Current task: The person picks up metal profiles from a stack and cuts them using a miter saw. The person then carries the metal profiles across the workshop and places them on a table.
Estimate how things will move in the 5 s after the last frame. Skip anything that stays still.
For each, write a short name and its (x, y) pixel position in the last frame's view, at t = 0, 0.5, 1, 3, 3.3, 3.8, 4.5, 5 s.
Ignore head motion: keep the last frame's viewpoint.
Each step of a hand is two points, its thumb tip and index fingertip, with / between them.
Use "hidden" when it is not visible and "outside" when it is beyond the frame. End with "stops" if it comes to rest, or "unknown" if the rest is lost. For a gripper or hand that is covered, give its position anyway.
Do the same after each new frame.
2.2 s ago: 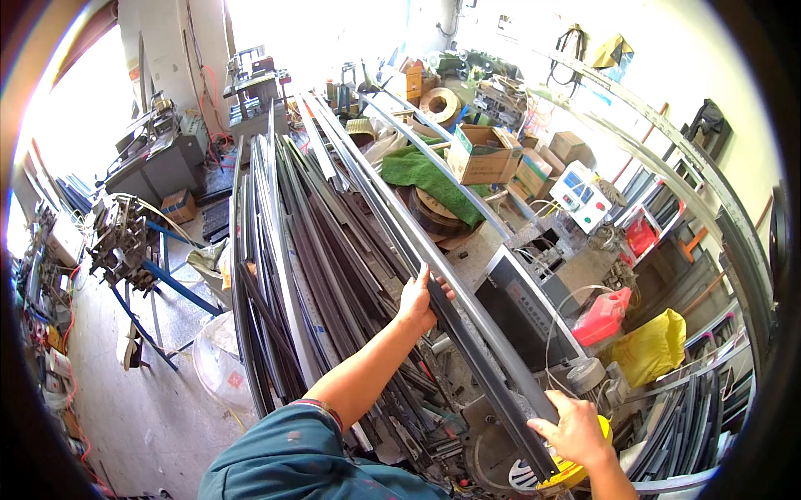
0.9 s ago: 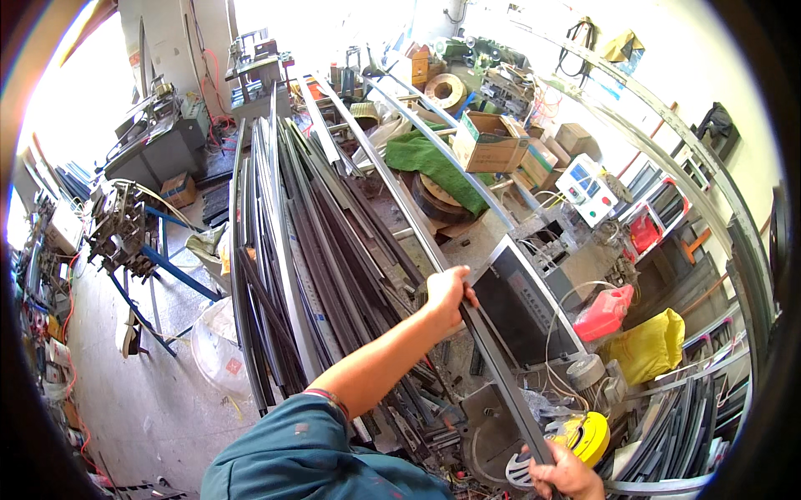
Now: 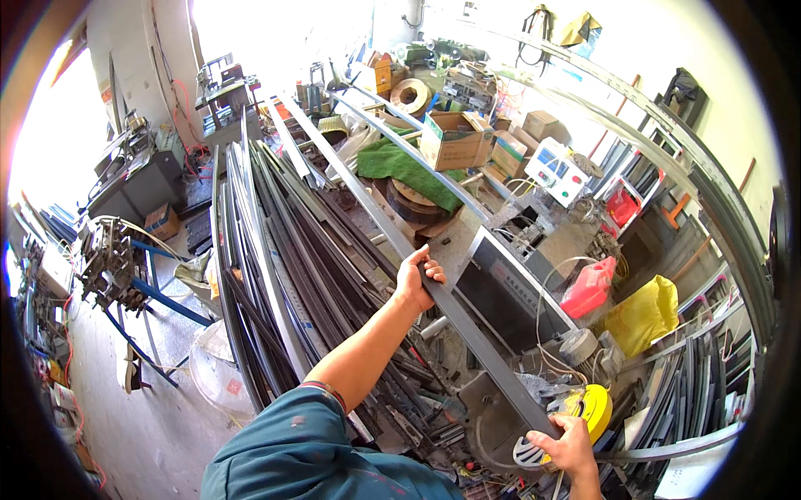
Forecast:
long dark grey metal profile: (419, 266) (412, 277) (412, 285) (441, 313) (445, 325) (438, 321) (451, 334) (436, 335)
left hand: (424, 245)/(421, 261) (418, 254)/(415, 270) (422, 267)/(419, 282) (477, 389)/(478, 360) (460, 362)/(457, 342) (458, 359)/(456, 343) (469, 371)/(470, 359) (455, 375)/(455, 363)
right hand: (529, 437)/(543, 432) (560, 436)/(553, 437) (551, 438)/(544, 446) (528, 433)/(529, 428) (511, 431)/(517, 425) outside outside outside

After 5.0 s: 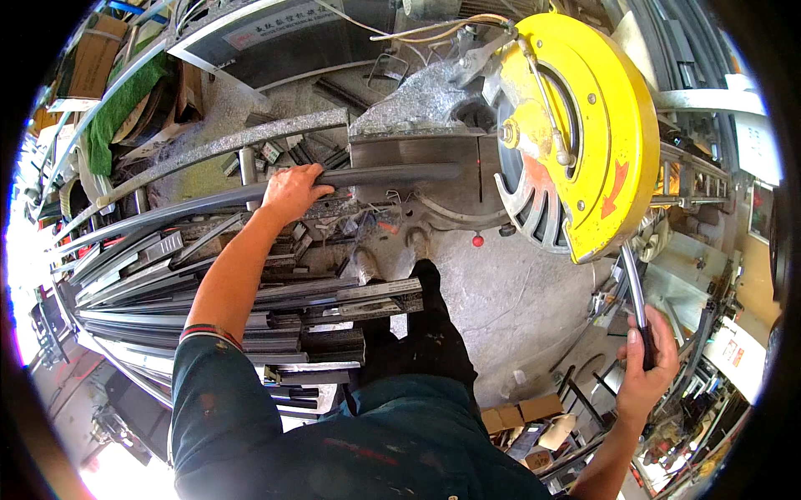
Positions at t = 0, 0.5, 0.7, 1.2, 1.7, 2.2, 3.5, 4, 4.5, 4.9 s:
long dark grey metal profile: (257, 192) (269, 169) (276, 165) (291, 162) (292, 162) (291, 163) (286, 165) (283, 165) (306, 163) (331, 149)
yellow miter saw: (578, 137) (574, 136) (575, 136) (573, 134) (570, 132) (568, 131) (555, 158) (553, 157) (518, 157) (498, 152)
left hand: (331, 188)/(316, 175) (341, 165)/(326, 149) (350, 163)/(336, 144) (370, 159)/(342, 137) (372, 160)/(340, 153) (373, 160)/(342, 154) (376, 160)/(346, 154) (376, 161)/(349, 156) (365, 160)/(337, 151) (352, 155)/(324, 144)
right hand: (635, 333)/(648, 308) (637, 334)/(648, 311) (638, 333)/(650, 310) (631, 337)/(645, 311) (626, 339)/(639, 311) (626, 342)/(636, 314) (552, 315)/(558, 315) (550, 313)/(555, 313) (525, 300)/(534, 293) (507, 299)/(515, 291)

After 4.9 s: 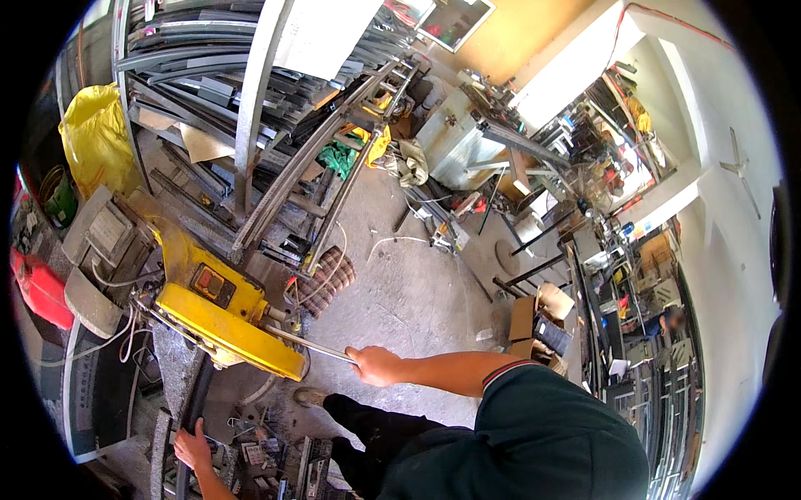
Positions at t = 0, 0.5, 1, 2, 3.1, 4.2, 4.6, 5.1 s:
long dark grey metal profile: (188, 431) (188, 440) (185, 475) (186, 464) (187, 462) (188, 456) (190, 437) (195, 431)
yellow miter saw: (229, 325) (225, 331) (191, 340) (207, 305) (204, 317) (201, 301) (196, 300) (194, 305)
left hand: (198, 421)/(183, 432) (198, 423)/(187, 438) (200, 425)/(187, 440) (191, 468)/(173, 472) (197, 471)/(175, 462) (199, 475)/(183, 469) (198, 452)/(181, 448) (204, 441)/(189, 438)
right hand: (354, 368)/(352, 357) (350, 367)/(345, 356) (358, 323)/(359, 304) (355, 330)/(362, 314) (364, 319)/(362, 306) (356, 328)/(363, 312) stops

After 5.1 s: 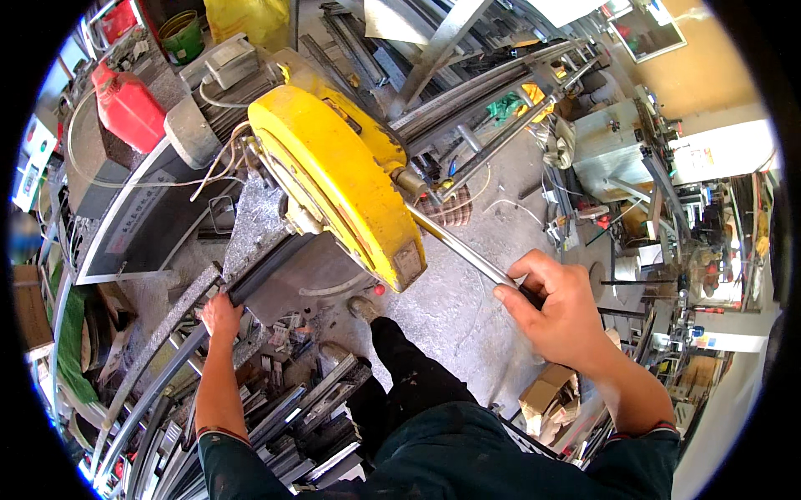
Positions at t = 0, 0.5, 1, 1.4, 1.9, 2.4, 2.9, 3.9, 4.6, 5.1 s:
long dark grey metal profile: (235, 295) (252, 263) (202, 324) (211, 319) (219, 311) (231, 302) (237, 292) (363, 174) (366, 166) (379, 158)
yellow miter saw: (335, 181) (347, 168) (319, 184) (319, 184) (319, 184) (319, 184) (319, 184) (319, 184) (319, 184) (324, 226)
left hand: (239, 308)/(224, 299) (246, 280)/(240, 276) (230, 291)/(229, 286) (222, 324)/(214, 317) (221, 321)/(216, 314) (235, 315)/(221, 309) (236, 310)/(216, 302) (304, 406)/(265, 391) (513, 308)/(498, 292) (478, 313)/(467, 303)
right hand: (500, 294)/(514, 282) (489, 179)/(474, 139) (401, 137)/(392, 117) (396, 142)/(389, 125) (400, 143)/(397, 128) (416, 144)/(415, 131) (417, 149)/(417, 138) (394, 161)/(393, 157) stops

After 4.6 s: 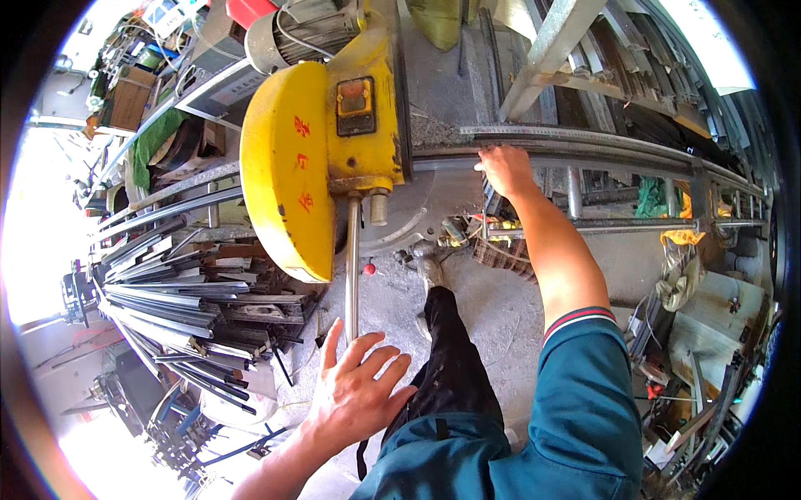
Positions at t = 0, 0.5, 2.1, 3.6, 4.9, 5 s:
long dark grey metal profile: (444, 157) (463, 158) (624, 306) outside outside outside
yellow miter saw: (294, 169) (306, 178) (348, 155) stops
left hand: (411, 392)/(408, 365) (408, 366)/(405, 348) (416, 383)/(403, 341) (639, 452)/(652, 440) (619, 404)/(618, 393) (613, 402)/(613, 392)
right hand: (479, 165)/(487, 160) (473, 167)/(483, 164) (522, 356)/(519, 342) outside outside outside

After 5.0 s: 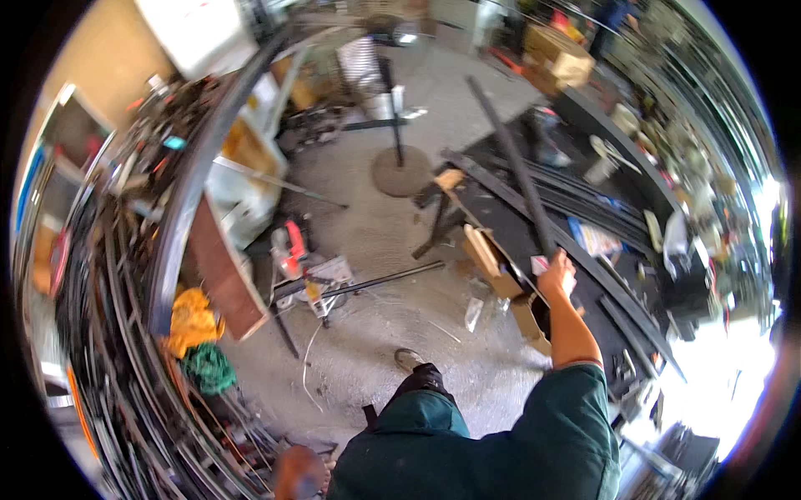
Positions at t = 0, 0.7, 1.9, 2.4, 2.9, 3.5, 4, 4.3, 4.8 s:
left hand: (310, 453)/(307, 450) (304, 497)/(303, 494) (184, 425)/(193, 433) (184, 425)/(192, 434) (184, 426)/(192, 434) (184, 426)/(192, 434) (184, 426)/(193, 434) (183, 427)/(192, 434) (188, 434)/(199, 442)
right hand: (550, 272)/(563, 253) (336, 400)/(328, 386) (186, 417)/(187, 415) (184, 416)/(184, 414) (179, 413)/(181, 412) (181, 412)/(182, 411) (183, 417)/(183, 415) (187, 416)/(186, 415) (189, 415)/(187, 407)

